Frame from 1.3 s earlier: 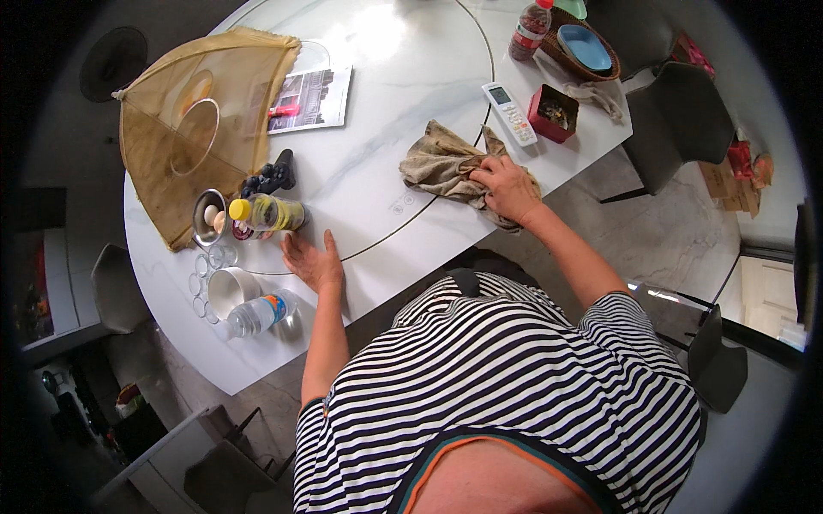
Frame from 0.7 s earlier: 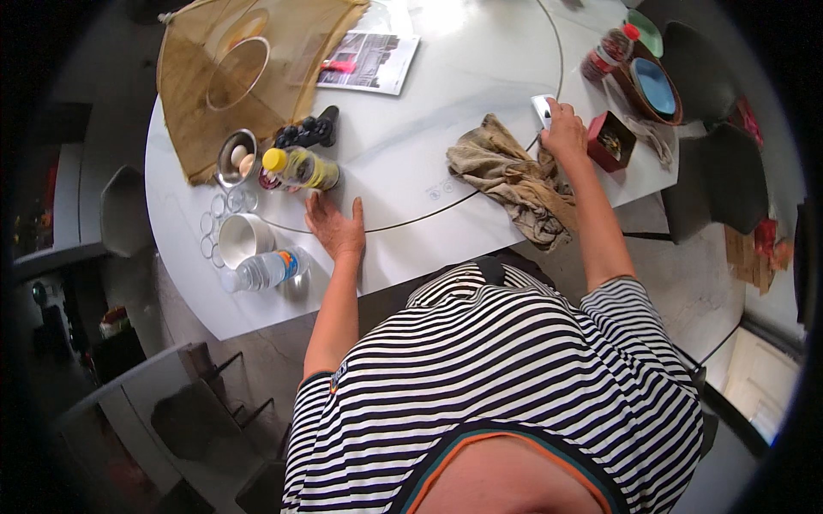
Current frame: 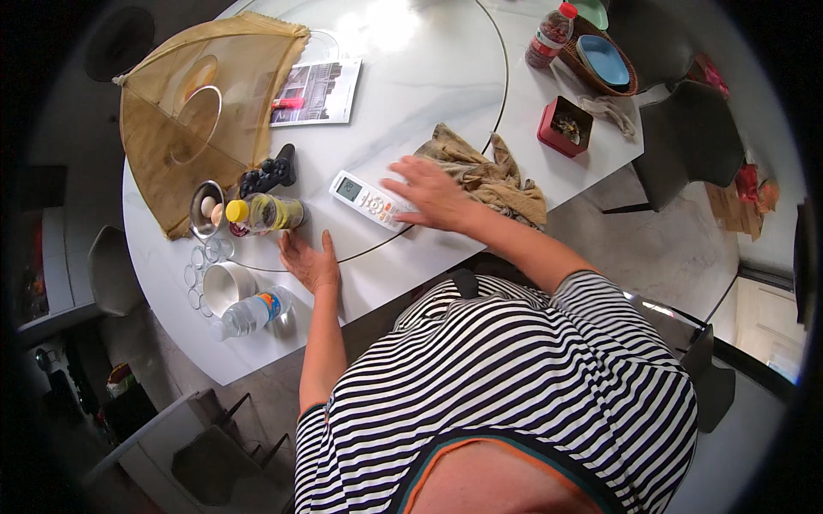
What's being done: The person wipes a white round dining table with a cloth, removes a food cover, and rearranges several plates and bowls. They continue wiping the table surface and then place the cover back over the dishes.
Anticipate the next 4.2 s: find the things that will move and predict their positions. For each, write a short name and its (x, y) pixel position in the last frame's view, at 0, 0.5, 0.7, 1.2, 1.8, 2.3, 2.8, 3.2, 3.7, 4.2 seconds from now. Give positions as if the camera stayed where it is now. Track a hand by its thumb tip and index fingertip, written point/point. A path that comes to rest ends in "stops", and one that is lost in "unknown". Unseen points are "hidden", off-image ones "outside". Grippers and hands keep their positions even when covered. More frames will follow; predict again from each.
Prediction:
beige wiping cloth: (489, 176) (471, 124) (467, 62) (476, 25) (454, 162) (587, 211) (618, 138) (611, 142) stops
red square tin ashtray: (566, 126) (566, 126) (566, 126) (566, 126) (566, 126) (566, 126) (566, 126) (564, 124) (478, 139) (376, 326)
left hand: (327, 233)/(289, 230) (325, 244)/(287, 240) (327, 250)/(287, 246) (329, 256)/(289, 252) (320, 238)/(284, 233) (324, 231)/(287, 228) (322, 234)/(287, 229) (322, 239)/(286, 233) (313, 251)/(290, 245) (381, 363)/(368, 358)
right hand: (401, 217)/(385, 183) (474, 124)/(471, 117) (477, 43)/(476, 41) (456, 14)/(464, 7) (449, 186)/(435, 160) (591, 217)/(590, 192) (597, 146)/(604, 130) (571, 147)/(573, 141) (511, 161)/(504, 153) (418, 325)/(402, 328)

